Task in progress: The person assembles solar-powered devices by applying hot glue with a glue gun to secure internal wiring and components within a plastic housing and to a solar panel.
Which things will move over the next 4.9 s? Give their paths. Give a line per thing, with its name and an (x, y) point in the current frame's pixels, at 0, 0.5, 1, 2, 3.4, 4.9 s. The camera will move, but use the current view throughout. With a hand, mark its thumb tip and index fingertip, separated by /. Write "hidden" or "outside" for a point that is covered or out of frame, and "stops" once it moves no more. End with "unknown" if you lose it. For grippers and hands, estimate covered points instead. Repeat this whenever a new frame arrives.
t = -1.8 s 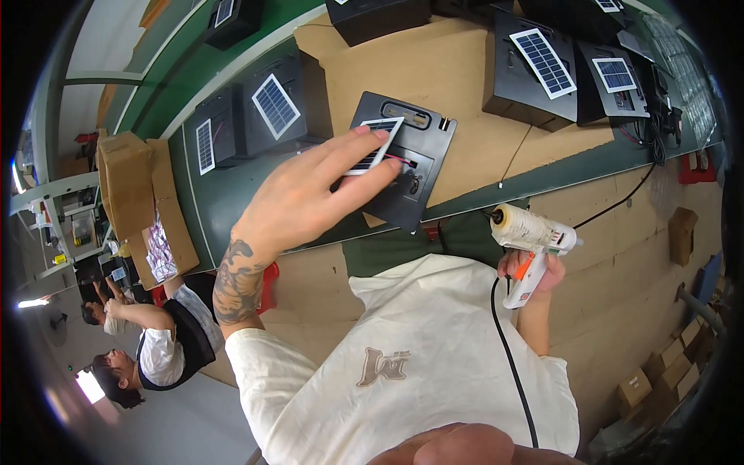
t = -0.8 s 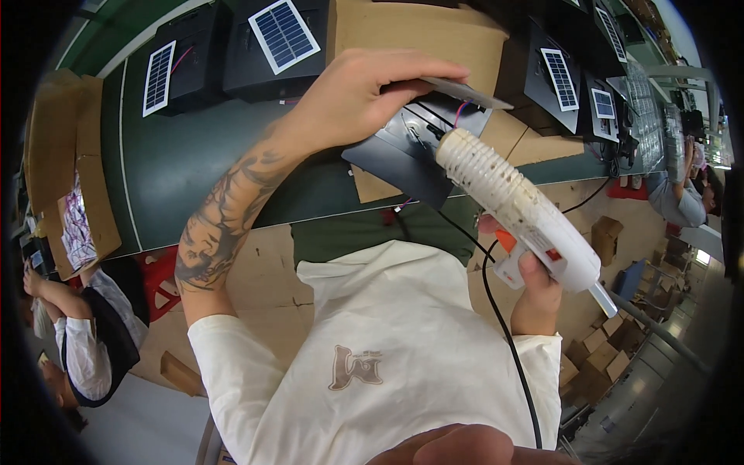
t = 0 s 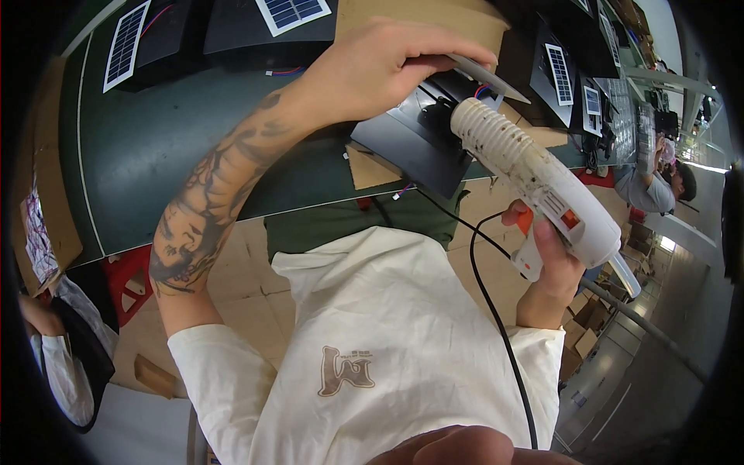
white hot glue gun: (541, 186) (553, 185) (566, 150) (550, 141) (561, 161) (518, 217)
small white-framed solar panel: (479, 74) (483, 73) (474, 69) (479, 72) (481, 71) (412, 120)
left hand: (437, 63)/(483, 60) (450, 62)/(497, 48) (451, 60)/(495, 47) (439, 63)/(486, 57) (445, 57)/(490, 47) (380, 183)/(427, 138)
right hand: (534, 226)/(540, 178) (551, 222)/(561, 177) (580, 185)/(568, 153) (580, 180)/(548, 142) (574, 201)/(562, 154) (538, 239)/(511, 222)

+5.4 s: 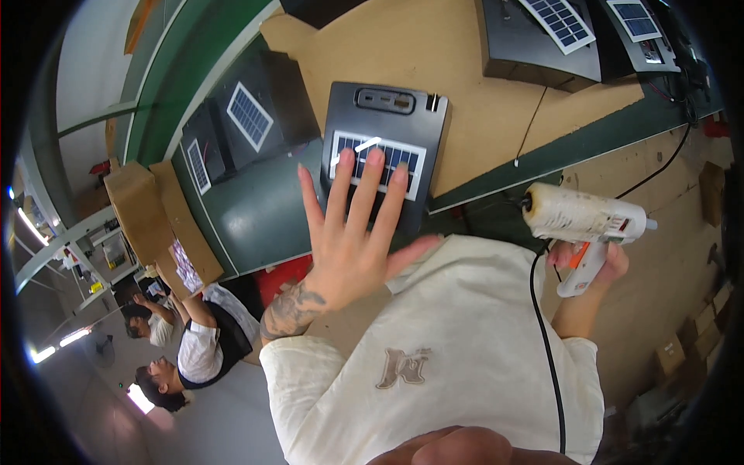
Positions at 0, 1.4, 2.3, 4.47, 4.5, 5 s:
white hot glue gun: (587, 221) (606, 164) (641, 91) (534, 214) (535, 215) (528, 211)
black plastic housing: (384, 151) (447, 159) (462, 205) (418, 167) stops
left hand: (418, 235)/(402, 176) (368, 190)/(404, 154) (374, 203)/(422, 181) (341, 193)/(386, 160) stops
right hand: (613, 252)/(582, 224) (592, 226)/(559, 138) (671, 182)/(630, 138) (531, 264)/(524, 239) (531, 265)/(523, 240) (525, 259)/(520, 241)

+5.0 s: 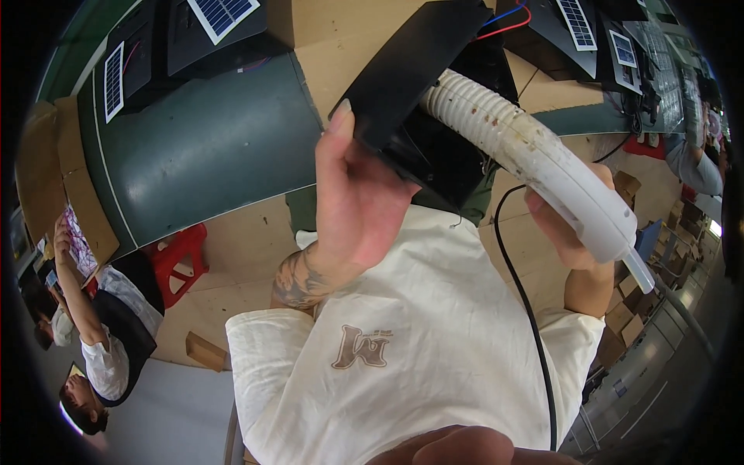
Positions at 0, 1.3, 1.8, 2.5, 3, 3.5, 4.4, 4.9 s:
white hot glue gun: (541, 163) (575, 201) (572, 196) (553, 208) (566, 206) (561, 193) (538, 192) (536, 192)
black plastic housing: hidden hidden hidden outside hidden (454, 3) (397, 88) (398, 92)
small white-framed solar panel: hidden hidden hidden hidden hidden outside (411, 102) (411, 102)
right hand: (532, 208)/(534, 189) (566, 234)/(555, 205) (564, 222)/(556, 200) (541, 229)/(540, 216) (552, 224)/(550, 208) (557, 221)/(549, 212) (536, 224)/(524, 213) (533, 224)/(519, 214)

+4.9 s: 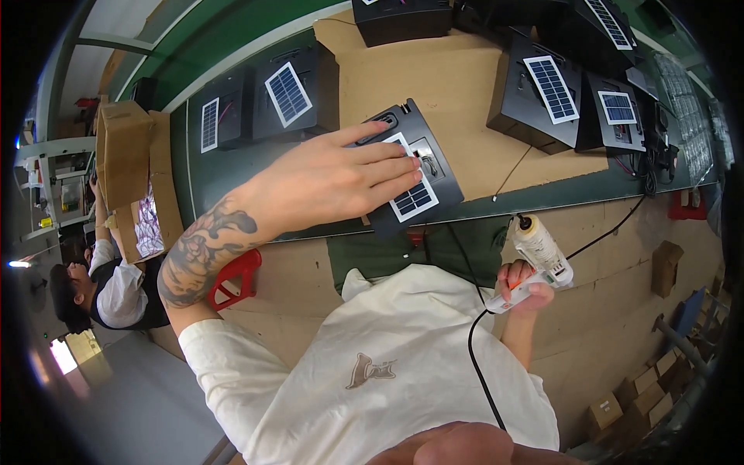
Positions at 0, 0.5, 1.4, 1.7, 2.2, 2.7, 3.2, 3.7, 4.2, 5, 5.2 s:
white hot glue gun: (539, 259) (555, 261) (506, 209) (499, 203) (512, 200) (506, 202) (530, 210) (512, 202) (521, 197) (512, 182) (505, 182)
small white-framed solar panel: (407, 180) (404, 149) (400, 137) (402, 138) (405, 137) (404, 137) (397, 140) (395, 141) (396, 139) (394, 140) (406, 134)
left hand: (374, 187)/(415, 171) (376, 163)/(410, 133) (374, 164)/(380, 134) (370, 166)/(380, 135) (371, 165)/(380, 133) (369, 167)/(383, 135) (372, 169)/(379, 131) (375, 171)/(380, 132) (375, 167)/(380, 134) (371, 162)/(377, 132) (379, 163)/(386, 132)
right hand: (535, 290)/(522, 279) (541, 311)/(534, 281) (504, 248)/(506, 197) (498, 245)/(503, 192) (507, 246)/(515, 195) (501, 250)/(514, 190) (543, 256)/(544, 195) (508, 240)/(529, 196) (518, 237)/(545, 193) (516, 237)/(526, 183) (506, 232)/(519, 168)

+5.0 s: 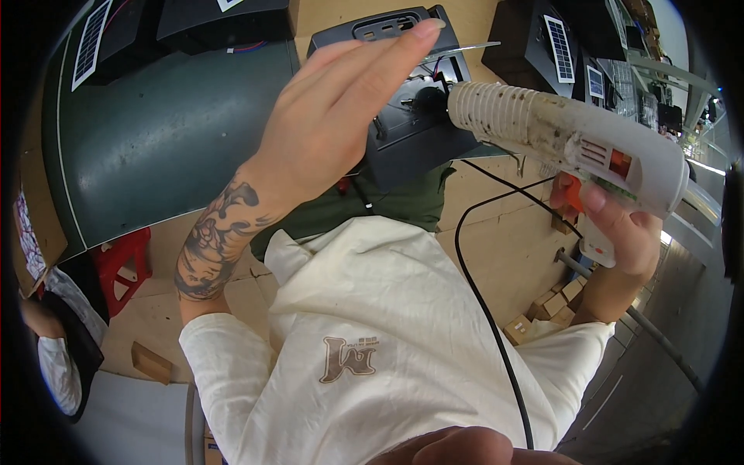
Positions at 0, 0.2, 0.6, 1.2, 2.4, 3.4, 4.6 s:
white hot glue gun: (575, 142) (581, 143) (613, 191) (538, 204) (515, 197) (524, 200) (564, 203)
black plastic housing: (401, 99) (401, 99) (401, 99) (401, 99) (401, 99) (427, 111) (423, 54)
small white-framed solar panel: (448, 50) (458, 47) (449, 58) (422, 91) (403, 118) (424, 112) hidden
left hand: (372, 76)/(430, 31) (376, 80)/(438, 35) (368, 87)/(416, 65) (357, 130)/(411, 109) (378, 230)/(388, 112) (367, 149)/(465, 117) (342, 43)/(392, 23)
right hand: (587, 201)/(581, 145) (590, 198)/(589, 131) (626, 242)/(602, 168) (565, 231)/(529, 195) (539, 222)/(505, 193) (533, 227)/(515, 221) (562, 243)/(542, 213)

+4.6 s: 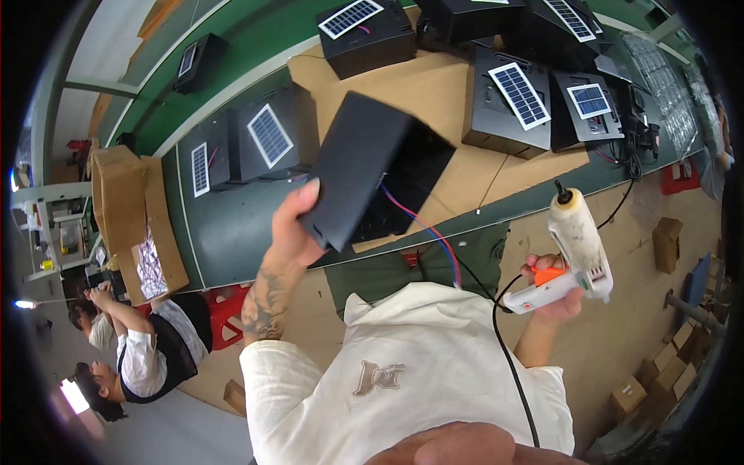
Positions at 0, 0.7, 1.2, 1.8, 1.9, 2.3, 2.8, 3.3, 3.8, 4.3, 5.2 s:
white hot glue gun: (578, 250) (500, 228) (495, 216) (498, 224) (500, 223) (503, 221) (494, 226) (496, 260) (548, 244) (509, 223) (516, 248)
black plastic housing: (378, 172) (401, 190) (398, 193) (399, 200) (400, 199) (401, 199) (397, 201) (398, 211) (362, 188) (401, 180) outside
left hand: (311, 193)/(349, 162) (342, 202)/(381, 187) (339, 205)/(381, 189) (329, 212)/(367, 189) (331, 214)/(368, 187) (336, 213)/(366, 187) (336, 219)/(367, 189) (337, 237)/(370, 212) (292, 207)/(329, 177) (327, 194)/(373, 167) (164, 31)/outside
right hand: (581, 294)/(553, 266) (516, 258)/(500, 217) (504, 247)/(494, 220) (504, 256)/(504, 228) (506, 257)/(505, 230) (510, 254)/(510, 229) (501, 260)/(495, 223) (474, 290)/(482, 240) (573, 274)/(534, 259) (539, 255)/(474, 210) (535, 268)/(494, 239)

